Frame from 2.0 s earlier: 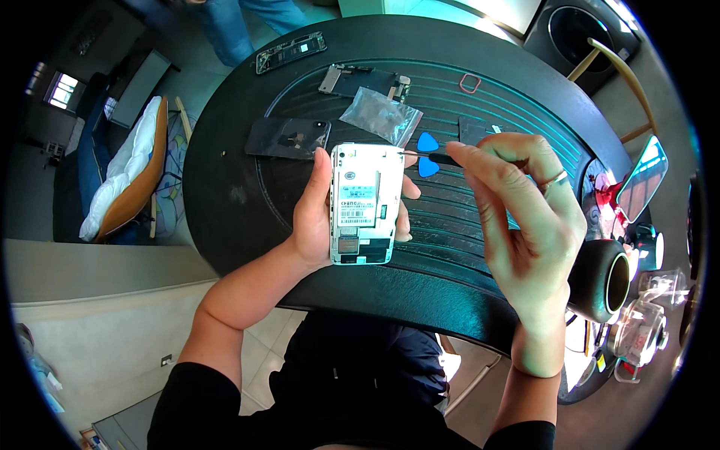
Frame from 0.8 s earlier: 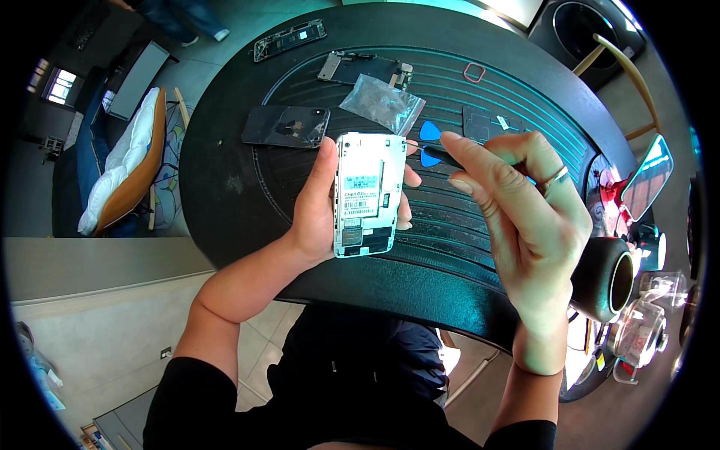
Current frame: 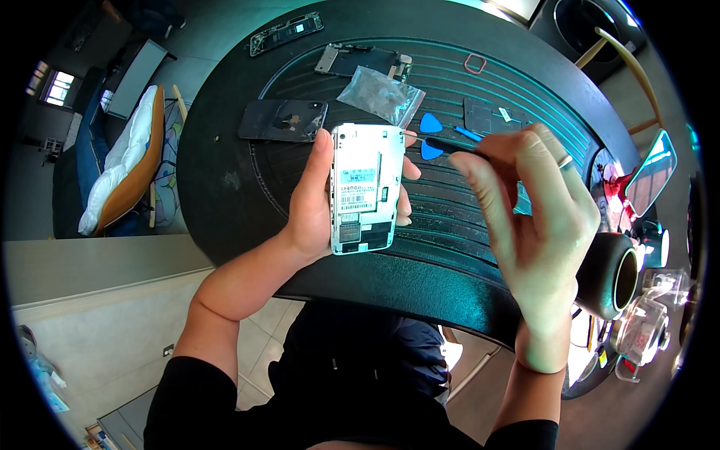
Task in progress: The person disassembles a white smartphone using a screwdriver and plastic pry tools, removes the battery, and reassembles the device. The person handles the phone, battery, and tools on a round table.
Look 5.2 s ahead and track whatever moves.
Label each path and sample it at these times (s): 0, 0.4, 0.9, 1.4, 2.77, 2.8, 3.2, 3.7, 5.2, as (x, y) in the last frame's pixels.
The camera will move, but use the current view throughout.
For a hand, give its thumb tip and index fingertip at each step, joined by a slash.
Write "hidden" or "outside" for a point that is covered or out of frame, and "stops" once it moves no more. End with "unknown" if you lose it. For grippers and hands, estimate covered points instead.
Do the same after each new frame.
white smartphone with open back: (367, 188) (367, 188) (371, 191) (369, 189) (368, 191) (371, 192) (372, 196) (374, 198) (394, 181)
small black screwdriver: (450, 145) (446, 137) (455, 144) (451, 147) (453, 141) (455, 143) (449, 152) (445, 151) (484, 107)
left hand: (310, 124)/(409, 138) (313, 123)/(412, 140) (315, 125)/(412, 142) (322, 124)/(413, 143) (344, 124)/(424, 148) (345, 124)/(424, 149) (355, 129)/(425, 147) (357, 129)/(426, 145) (384, 162)/(399, 125)
right hand: (484, 159)/(491, 159) (481, 156)/(471, 136) (476, 155)/(489, 139) (471, 158)/(478, 139) (480, 142)/(470, 126) (479, 142)/(471, 128) (464, 148)/(482, 149) (460, 146)/(467, 128) (503, 103)/(492, 98)

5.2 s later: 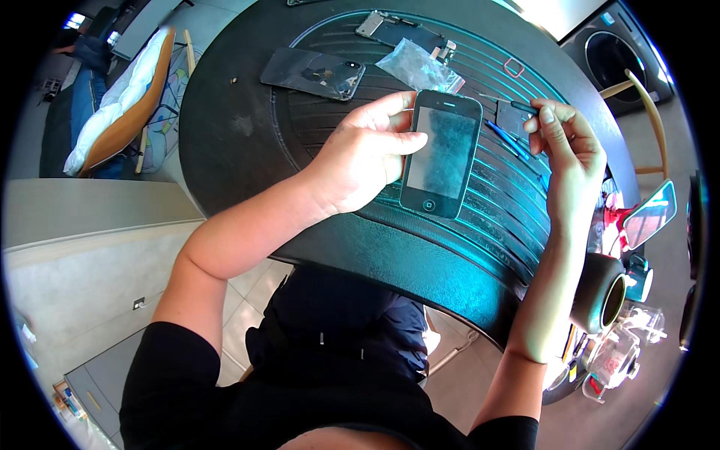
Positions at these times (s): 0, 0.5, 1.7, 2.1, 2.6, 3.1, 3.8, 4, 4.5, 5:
white smartphone with open back: (441, 154) (428, 152) (397, 133) (424, 206) (421, 196) (413, 193) stops
small black screwdriver: (525, 108) (531, 111) (529, 117) (550, 105) (548, 109) (561, 114) (607, 131) (619, 137) (632, 147) (633, 145)
white rectangular phone battery: hidden hidden hidden (419, 114) (419, 114) (419, 123) outside hidden hidden hidden
left hand: (423, 135)/(442, 102) (415, 125)/(428, 111) (374, 62)/(459, 118) (438, 149)/(467, 189) (433, 168)/(434, 154) (406, 134)/(414, 107) (224, 2)/outside unknown
right hand: (545, 110)/(534, 103) (548, 115)/(540, 110) (545, 125)/(543, 109) (554, 123)/(561, 110) (553, 123)/(563, 111) (568, 128)/(577, 113) (617, 153)/(624, 139) (626, 161)/(633, 148) (634, 171)/(644, 158) (632, 165)/(646, 157)

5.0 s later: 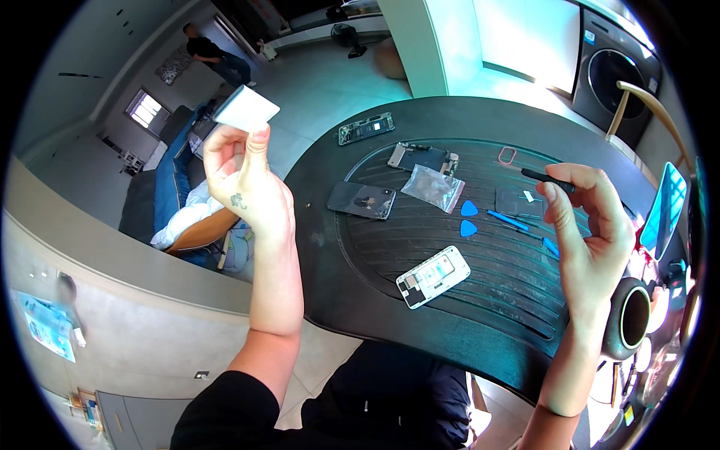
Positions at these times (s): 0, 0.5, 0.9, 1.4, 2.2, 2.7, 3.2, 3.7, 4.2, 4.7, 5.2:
white smartphone with open back: (432, 277) (432, 277) (432, 277) (439, 271) (401, 251) (399, 250) (402, 248) (412, 257) (417, 257) (437, 256) (429, 262)
small black screwdriver: (539, 175) (535, 170) (506, 194) (493, 200) (453, 228) (447, 234) (450, 239) (458, 235) (458, 238) (472, 234) (463, 241)
white rectangular phone battery: (246, 110) (334, 130) (430, 238) (414, 231) stops
left hand: (259, 124)/(230, 118) (332, 149)/(328, 133) (421, 238)/(423, 226) (436, 293)/(434, 251) (424, 259)/(419, 213) (422, 262)/(418, 216) (420, 262)/(419, 216) (427, 258)/(429, 224) (432, 260)/(433, 225) (454, 256)/(455, 231) (440, 267)/(450, 238)
right hand: (546, 190)/(554, 175) (549, 182)/(553, 167) (514, 197)/(517, 185) (499, 203)/(503, 192) (465, 240)/(468, 223) (460, 246)/(459, 228) (458, 246)/(464, 241) (463, 247)/(468, 241) (465, 243)/(474, 245) (482, 237)/(490, 236) (473, 244)/(485, 246)

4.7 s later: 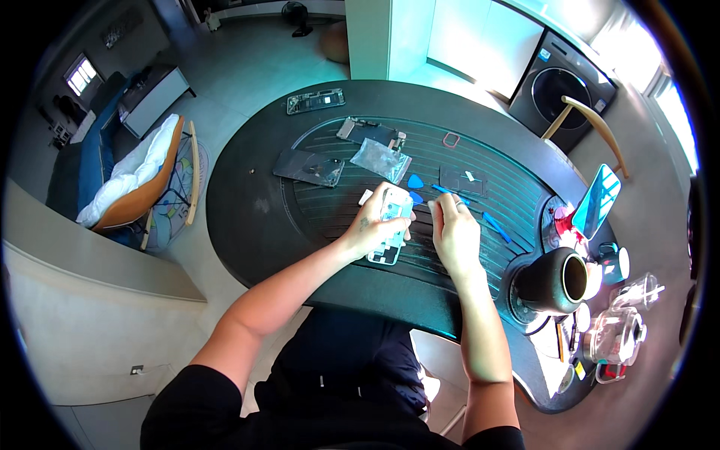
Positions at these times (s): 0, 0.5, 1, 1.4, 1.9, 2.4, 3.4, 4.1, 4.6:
white smartphone with open back: (391, 222) (383, 228) (386, 231) (386, 232) (387, 220) (382, 226) (378, 229) (373, 225) (372, 224)
left hand: (406, 223)/(406, 201) (393, 233)/(401, 206) (397, 238)/(400, 207) (396, 236)/(402, 203) (394, 232)/(400, 196) (393, 232)/(398, 196) (369, 180)/(414, 193) (360, 177)/(409, 188) (360, 175)/(406, 184)
right hand: (433, 207)/(440, 206) (423, 213)/(434, 215) (421, 213)/(430, 215) (419, 209)/(433, 217) (421, 210)/(429, 219) (415, 212)/(426, 212) (437, 201)/(430, 226) (427, 207)/(424, 229) (424, 207)/(423, 228)

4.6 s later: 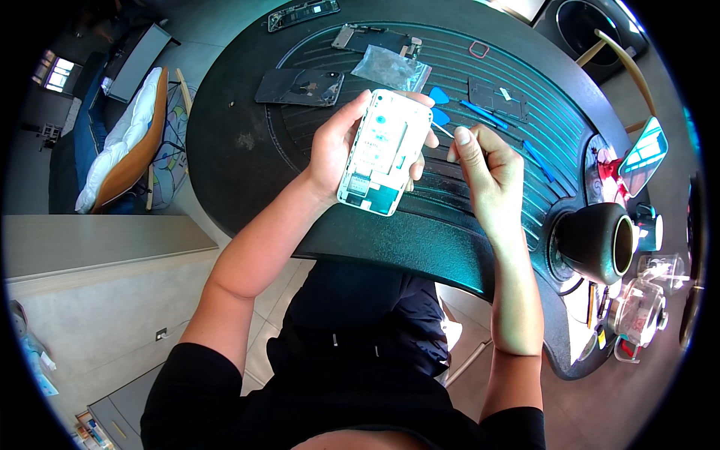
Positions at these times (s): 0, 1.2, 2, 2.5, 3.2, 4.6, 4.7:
white smartphone with open back: (385, 153) (380, 144) (376, 139) (367, 128) (367, 130) (355, 124) (354, 124)
small black screwdriver: (451, 136) (442, 142) (420, 156) (376, 191) stops
left hand: (363, 88)/(430, 99) (357, 85)/(421, 95) (349, 83)/(409, 88) (330, 79)/(387, 72) (333, 80)/(386, 73) (302, 106)/(354, 60) (301, 106)/(354, 59)
right hand: (456, 131)/(453, 159) (447, 137)/(448, 159) (427, 158)/(428, 161) (387, 197)/(397, 201) (383, 201)/(396, 203) (379, 196)/(382, 219) (379, 197)/(382, 218)

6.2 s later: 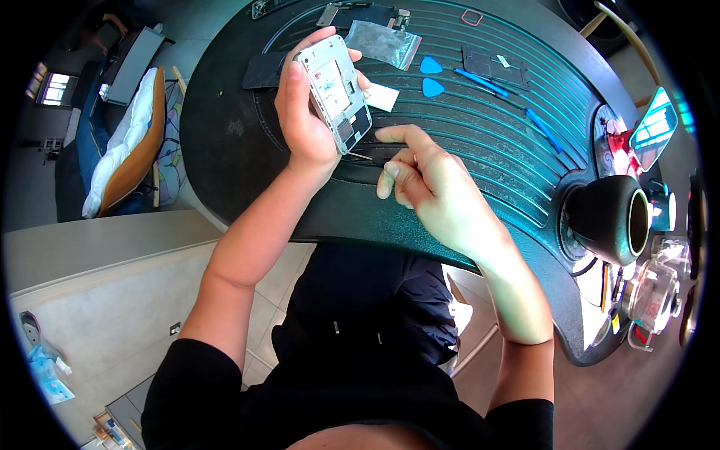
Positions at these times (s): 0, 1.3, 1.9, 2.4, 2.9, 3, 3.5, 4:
white smartphone with open back: (335, 93) (353, 102) (340, 98) (340, 98) (334, 98) (333, 99) (333, 104) (335, 110)
small black screwdriver: (380, 161) (369, 160) (361, 164) (362, 168) (381, 165) (407, 142) (434, 113) (429, 115)
left hand: (283, 67)/(331, 33) (306, 66)/(351, 47) (286, 69)/(339, 36) (284, 74)/(337, 36) (281, 62)/(337, 33) (282, 62)/(339, 31) (280, 62)/(345, 30) (275, 62)/(353, 29)
right hand: (399, 166)/(384, 148) (402, 185)/(382, 152) (382, 183)/(376, 159) (370, 177)/(398, 191) (377, 172)/(389, 166) (401, 150)/(409, 145) (438, 116)/(434, 92) (433, 110)/(428, 108)

